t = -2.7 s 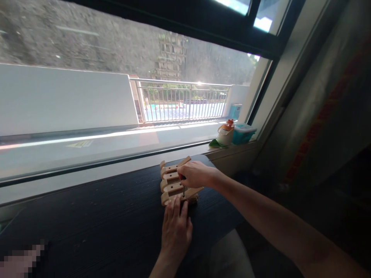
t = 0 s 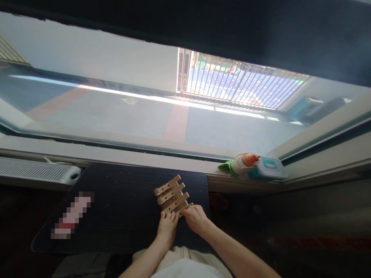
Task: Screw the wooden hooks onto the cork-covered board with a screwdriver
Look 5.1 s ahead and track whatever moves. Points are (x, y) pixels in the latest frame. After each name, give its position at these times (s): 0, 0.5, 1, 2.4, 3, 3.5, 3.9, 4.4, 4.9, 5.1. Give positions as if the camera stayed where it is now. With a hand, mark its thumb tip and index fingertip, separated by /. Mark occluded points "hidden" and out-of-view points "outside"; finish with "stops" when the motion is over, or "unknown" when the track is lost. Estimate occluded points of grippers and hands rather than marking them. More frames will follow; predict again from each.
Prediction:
left hand: (177, 227)/(177, 216) (177, 228)/(177, 216) (181, 232)/(184, 218) (182, 236)/(183, 213) stops

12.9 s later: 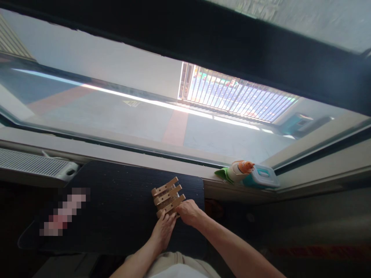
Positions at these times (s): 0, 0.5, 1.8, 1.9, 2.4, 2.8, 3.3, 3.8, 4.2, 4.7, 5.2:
left hand: (173, 233)/(178, 217) (173, 233)/(180, 216) (172, 233)/(179, 217) (171, 232)/(180, 216) (174, 231)/(178, 218) (171, 228)/(175, 219) (170, 227)/(175, 219) (171, 227)/(176, 219) (171, 228)/(175, 219) (171, 229)/(175, 219) (169, 226)/(175, 219)
right hand: (182, 214)/(178, 215) (177, 216)/(179, 210) (177, 220)/(179, 217) (178, 220)/(179, 216) (180, 214)/(179, 216) (180, 214)/(180, 215) (181, 213)/(179, 217) (180, 215)/(181, 216) (176, 220)/(178, 215) (184, 215)/(184, 217) (177, 229)/(180, 225)

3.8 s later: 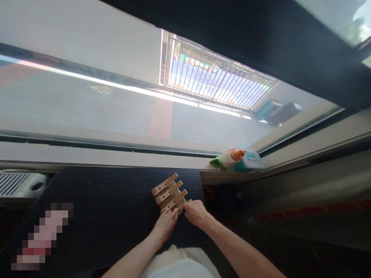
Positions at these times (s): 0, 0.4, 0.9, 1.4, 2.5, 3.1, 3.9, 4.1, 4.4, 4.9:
right hand: (186, 211)/(186, 212) (182, 216)/(183, 211) (189, 210)/(189, 211) (181, 223)/(183, 218) (190, 215)/(187, 216) (186, 215)/(187, 216) (180, 216)/(181, 208) (180, 217)/(180, 210) (182, 215)/(183, 209) (181, 219)/(181, 212)

